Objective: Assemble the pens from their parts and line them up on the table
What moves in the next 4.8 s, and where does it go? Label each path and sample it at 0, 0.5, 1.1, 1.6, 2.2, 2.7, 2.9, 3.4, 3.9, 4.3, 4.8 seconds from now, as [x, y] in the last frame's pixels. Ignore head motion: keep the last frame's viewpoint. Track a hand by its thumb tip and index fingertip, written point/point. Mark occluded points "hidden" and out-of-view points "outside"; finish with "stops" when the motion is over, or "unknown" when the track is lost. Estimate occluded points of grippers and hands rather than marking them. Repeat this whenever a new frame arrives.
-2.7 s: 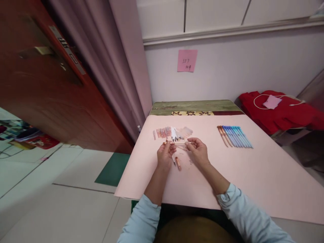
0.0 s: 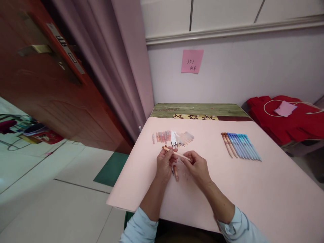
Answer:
peach pen with brown band: [177, 154] [176, 153] [176, 154] [177, 155] [175, 155] [175, 155] [162, 152] [158, 156] stops
left hand: [172, 149]/[171, 149] [174, 150]/[176, 151] [175, 151]/[177, 152] [176, 152]/[178, 154] [177, 153]/[180, 155] [175, 152]/[178, 155] [161, 148]/[164, 150] [156, 149]/[160, 150] stops
right hand: [183, 158]/[184, 158] [184, 157]/[185, 158] [182, 159]/[185, 160] [180, 161]/[184, 162] [183, 159]/[183, 168] [182, 162]/[181, 163] [189, 156]/[187, 153] [199, 152]/[196, 152] [188, 175]/[188, 171] [187, 161]/[186, 160] [171, 177]/[176, 174]

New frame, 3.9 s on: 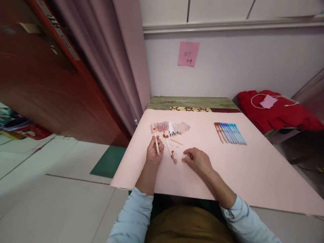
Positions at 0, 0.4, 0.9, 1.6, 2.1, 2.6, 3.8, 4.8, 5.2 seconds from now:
short peach pen top with brown band: [174, 157] [174, 157] [170, 157] [187, 148] stops
white ink refill with black tip: [169, 150] [169, 150] [169, 150] [169, 150] [164, 157] [165, 152] [185, 142] hidden hidden
right hand: [185, 159]/[185, 155] [184, 147]/[183, 146] [169, 161]/[174, 158] [190, 150]/[192, 154] [165, 160]/[169, 157] [172, 156]/[173, 156] [192, 149]/[192, 152] [176, 136]/[175, 137] [168, 137]/[168, 138]

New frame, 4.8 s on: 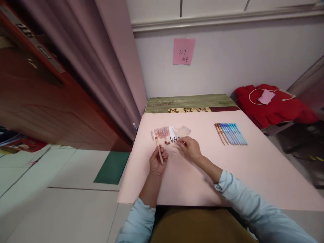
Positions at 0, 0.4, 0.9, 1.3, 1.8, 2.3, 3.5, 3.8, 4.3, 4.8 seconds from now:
peach pen with brown band: [159, 151] [161, 151] [161, 152] [167, 155] [179, 156] [184, 158] [191, 152] [190, 146] [215, 128] [216, 131]
small brown pen topper: [169, 142] [169, 142] [168, 144] [179, 138] [187, 137] [190, 141] [183, 134] [185, 133] [213, 118] [214, 123]
left hand: [159, 147]/[160, 147] [161, 148]/[164, 148] [161, 149]/[163, 148] [169, 151]/[169, 150] [182, 153]/[180, 153] [186, 155]/[185, 154] [191, 149]/[190, 148] [194, 148]/[191, 146] [166, 145]/[163, 143] [166, 147]/[163, 145]
right hand: [179, 143]/[178, 144] [170, 143]/[171, 144] [168, 145]/[170, 145] [179, 139]/[179, 137] [189, 138]/[187, 135] [193, 141]/[190, 138] [196, 154]/[197, 155] [195, 155]/[196, 158] [219, 137]/[218, 138] [219, 137]/[217, 138]

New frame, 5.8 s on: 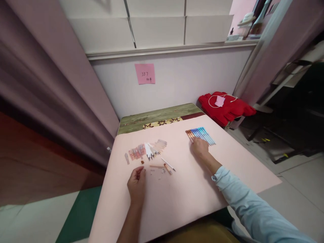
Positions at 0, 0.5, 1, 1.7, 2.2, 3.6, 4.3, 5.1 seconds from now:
peach lower pen barrel: [157, 167] [157, 167] [157, 167] [160, 167] [153, 165] [170, 155] stops
left hand: [145, 170]/[143, 168] [144, 171]/[143, 169] [151, 169]/[152, 166] [157, 167]/[161, 167] [152, 167]/[155, 165] [149, 174]/[151, 176] stops
right hand: [196, 142]/[196, 142] [173, 159]/[174, 162] [173, 162]/[174, 165] [172, 161]/[173, 163] [171, 161]/[171, 162] [175, 158]/[173, 156] stops

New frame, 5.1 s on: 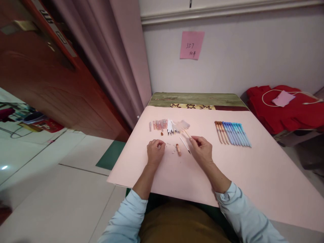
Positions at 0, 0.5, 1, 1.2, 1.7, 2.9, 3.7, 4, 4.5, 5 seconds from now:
peach lower pen barrel: [188, 135] [188, 135] [188, 135] [188, 136] [186, 136] [182, 139] [182, 144] stops
left hand: [163, 144]/[164, 146] [166, 146]/[166, 147] [166, 145]/[166, 147] [164, 144]/[164, 145] [163, 141]/[162, 139] [182, 142]/[180, 140] [180, 141]/[182, 140] [181, 142]/[183, 142] [183, 142]/[182, 143] [185, 144]/[183, 144]
right hand: [192, 139]/[191, 138] [191, 140]/[191, 139] [191, 140]/[191, 139] [191, 140]/[190, 139] [191, 140]/[190, 139] [186, 144]/[186, 141] [187, 143]/[185, 142] [187, 146]/[182, 143] [187, 146]/[183, 143] [187, 146]/[185, 146]

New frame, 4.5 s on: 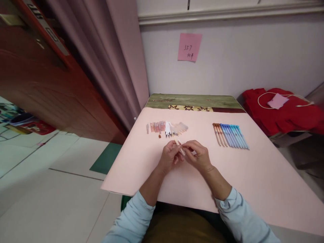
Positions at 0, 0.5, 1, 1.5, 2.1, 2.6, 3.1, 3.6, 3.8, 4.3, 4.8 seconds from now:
peach lower pen barrel: [181, 148] [182, 148] [181, 149] [160, 141] [153, 140] [179, 147] [180, 146] [180, 146] [180, 147] [177, 146] [155, 140]
left hand: [182, 145]/[181, 146] [184, 148]/[182, 147] [183, 149]/[184, 146] [161, 138]/[162, 137] [156, 138]/[156, 137] [181, 150]/[182, 147] [180, 149]/[182, 146] [180, 149]/[182, 147] [180, 150]/[182, 148] [181, 148]/[180, 147] [156, 138]/[155, 138]
right hand: [186, 149]/[182, 147] [186, 149]/[184, 149] [185, 151]/[183, 152] [192, 142]/[194, 143] [192, 141]/[192, 138] [190, 143]/[191, 140] [186, 146]/[187, 145] [186, 147]/[186, 146] [185, 148]/[186, 147] [187, 145]/[187, 143] [181, 153]/[181, 152]

